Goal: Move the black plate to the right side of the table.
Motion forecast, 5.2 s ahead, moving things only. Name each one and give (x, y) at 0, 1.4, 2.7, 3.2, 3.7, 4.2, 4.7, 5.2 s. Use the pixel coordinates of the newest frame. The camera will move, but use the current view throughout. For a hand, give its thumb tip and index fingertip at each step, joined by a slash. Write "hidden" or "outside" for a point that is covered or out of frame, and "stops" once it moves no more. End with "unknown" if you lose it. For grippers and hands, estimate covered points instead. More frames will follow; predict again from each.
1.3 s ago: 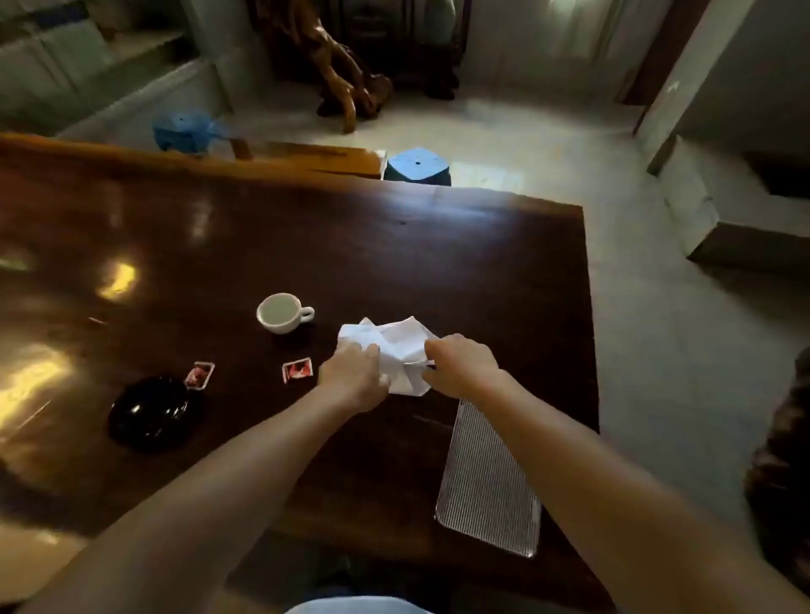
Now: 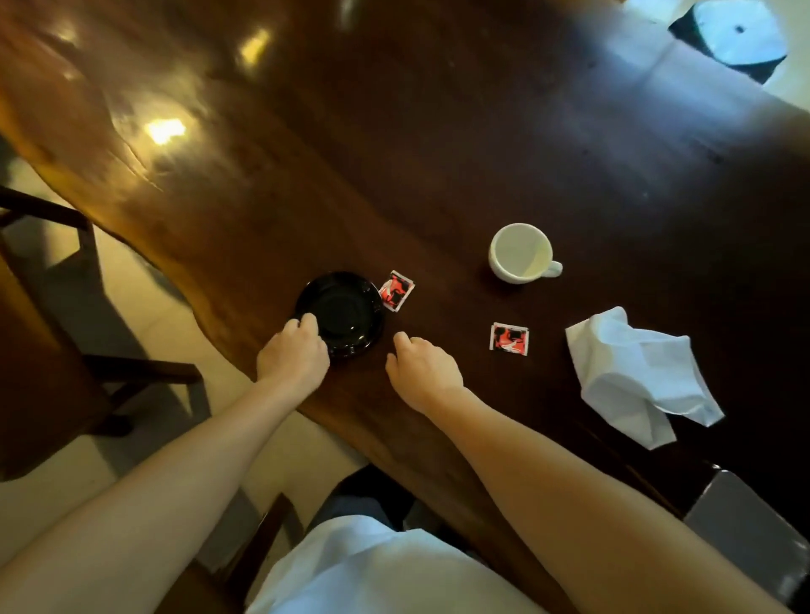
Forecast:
black plate: (339, 314) (449, 349) (603, 499) (603, 495) (602, 493) (600, 491) (603, 490) (633, 484)
left hand: (318, 332)/(314, 329) (402, 348)/(405, 342) (570, 477)/(576, 466) unknown
right hand: (388, 349)/(397, 353) (480, 388)/(475, 389) (637, 563)/(630, 564) (638, 555)/(626, 557) (638, 558)/(635, 559) (636, 552)/(628, 547) (641, 555)/(637, 553) (639, 487)/(631, 478)

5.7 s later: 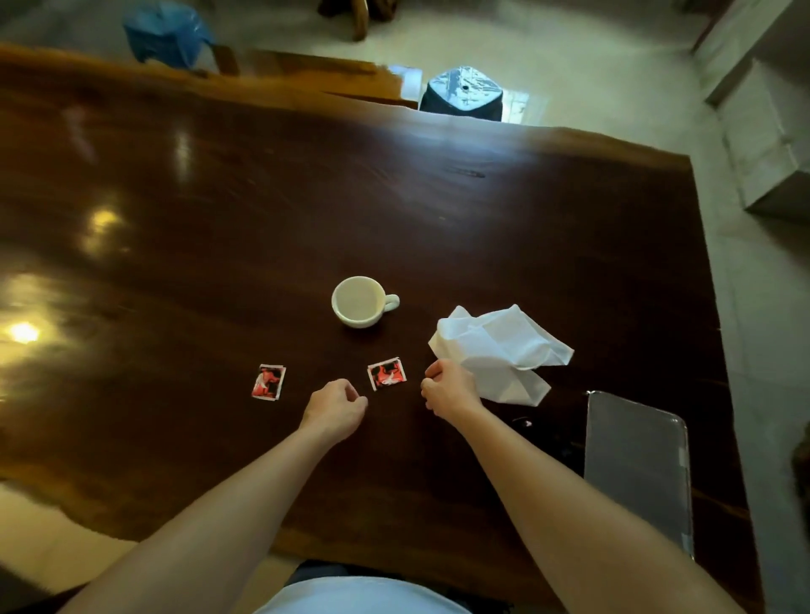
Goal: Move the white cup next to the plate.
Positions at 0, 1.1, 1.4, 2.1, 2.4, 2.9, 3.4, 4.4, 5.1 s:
white cup: (359, 301) (357, 308) (351, 320) (368, 329) (403, 352) (461, 408) (528, 461) (544, 463) (545, 464)
left hand: (365, 396)/(359, 400) (350, 337)/(332, 316) (340, 344)/(322, 305) (362, 358)/(348, 311) (394, 384)/(383, 328) (443, 446)/(451, 383) (505, 488)/(516, 428) (528, 491)/(523, 437) (514, 472)/(504, 425)
right hand: (427, 381)/(425, 376) (386, 302)/(383, 291) (361, 350)/(370, 301) (358, 353)/(387, 314) (388, 377)/(423, 337) (446, 436)/(490, 396) (508, 486)/(553, 454) (547, 494)/(562, 447) (581, 484)/(586, 433)

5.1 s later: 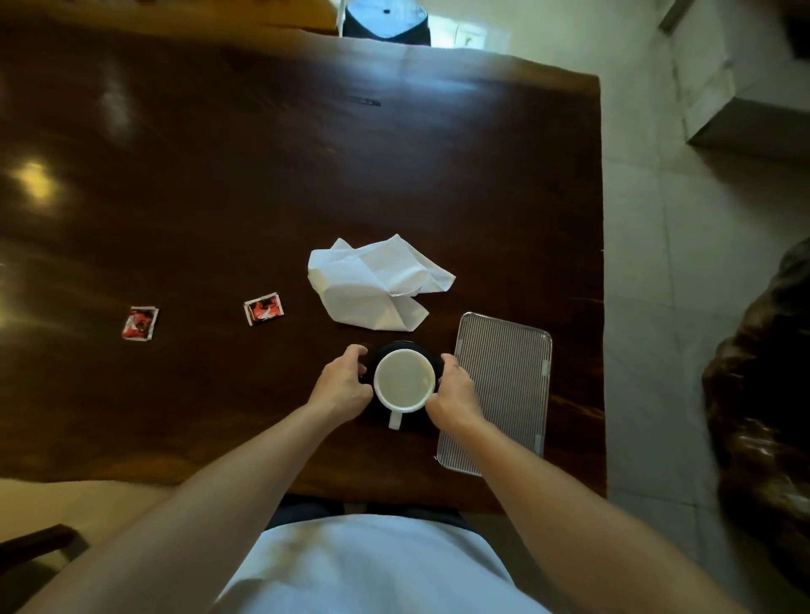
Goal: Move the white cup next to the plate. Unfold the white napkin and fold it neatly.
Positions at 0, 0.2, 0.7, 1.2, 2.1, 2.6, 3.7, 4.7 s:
white cloth napkin: (377, 284) (377, 284) (377, 284) (373, 282) (372, 288) (366, 264) (317, 90) (323, 264)
left hand: (366, 388)/(364, 347) (346, 358)/(351, 338) (342, 320)/(347, 317) (331, 266)/(328, 249) (353, 257)/(376, 235) (314, 204)/(313, 209) outside (218, 326)/(227, 321)
right hand: (433, 395)/(446, 351) (427, 366)/(430, 345) (400, 321)/(397, 316) (404, 269)/(410, 250) (373, 257)/(364, 255) (383, 203)/(376, 208) outside (435, 266)/(429, 276)

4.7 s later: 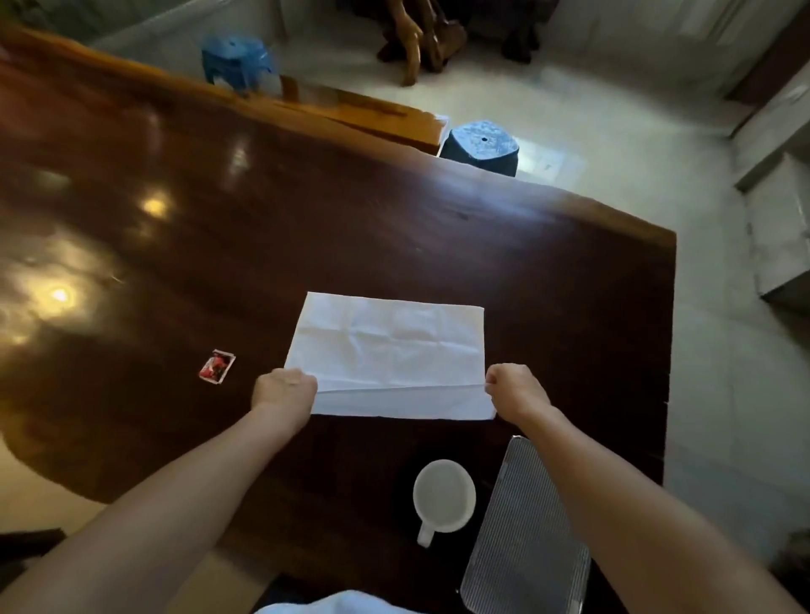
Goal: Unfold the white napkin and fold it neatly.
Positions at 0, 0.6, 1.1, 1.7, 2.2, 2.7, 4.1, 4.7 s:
white cloth napkin: (392, 356) (383, 337) (386, 331) (385, 331) (384, 328) (386, 326) (382, 325) (381, 321)
left hand: (291, 396)/(298, 392) (288, 308)/(288, 311) (297, 291)/(299, 294) (289, 306)/(288, 310) (291, 302)/(290, 311) (297, 296)/(285, 302) (351, 350)/(329, 318) (338, 345)/(324, 318)
right hand: (499, 387)/(492, 396) (496, 329)/(485, 336) (485, 311)/(484, 312) (468, 294)/(468, 298) (471, 289)/(472, 299) (475, 281)/(485, 291) (435, 281)/(431, 283) (427, 326)/(441, 304)

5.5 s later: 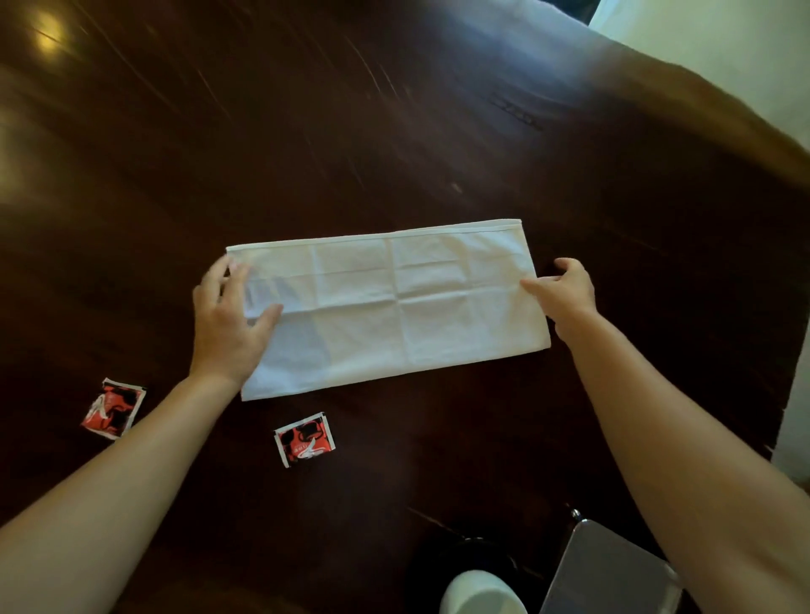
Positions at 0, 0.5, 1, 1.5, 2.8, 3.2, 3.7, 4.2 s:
white cloth napkin: (392, 306) (392, 316) (350, 322) (302, 320) (301, 331) (348, 456) outside outside
left hand: (275, 308)/(247, 267) (270, 323)/(214, 301) (253, 350)/(238, 363) (207, 331)/(233, 358) (220, 322)/(222, 321) (253, 432)/(288, 426) (426, 599)/(458, 559) outside
right hand: (522, 280)/(556, 260) (495, 297)/(515, 294) (414, 252)/(412, 270) (221, 310)/(245, 335) (391, 307)/(391, 306) (443, 404)/(431, 402) outside outside

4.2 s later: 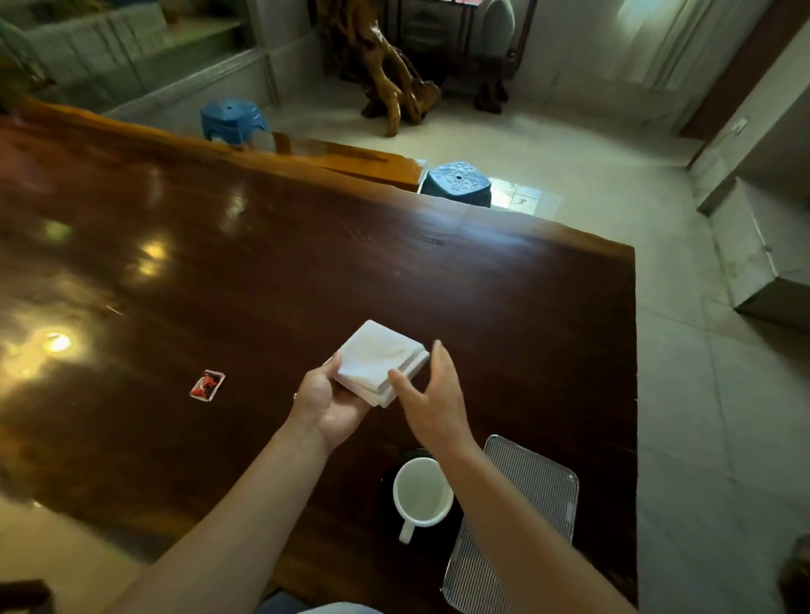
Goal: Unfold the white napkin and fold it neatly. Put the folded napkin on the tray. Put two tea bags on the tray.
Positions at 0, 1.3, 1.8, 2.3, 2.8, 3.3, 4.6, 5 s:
white cloth napkin: (378, 362) (524, 487) (525, 477) stops
red and black tea bag: (208, 385) (208, 385) (208, 385) (208, 385) (208, 385) (208, 385) (254, 396) (306, 410)
red and black tea bag: (310, 399) (310, 399) (310, 399) (310, 399) (310, 399) (310, 399) (303, 405) (336, 415)
left hand: (345, 354)/(369, 350) (508, 478)/(502, 470) (510, 492)/(502, 471) (495, 453)/(490, 436) (345, 448)/(345, 443) (220, 416)/(223, 416) (249, 392)/(248, 391) (306, 397)/(307, 397)
right hand: (392, 370)/(427, 345) (537, 507)/(546, 496) (533, 511)/(549, 494) (523, 461)/(528, 454) (362, 438)/(362, 440) (293, 412)/(298, 407) (310, 408)/(309, 401) (345, 408)/(344, 407)

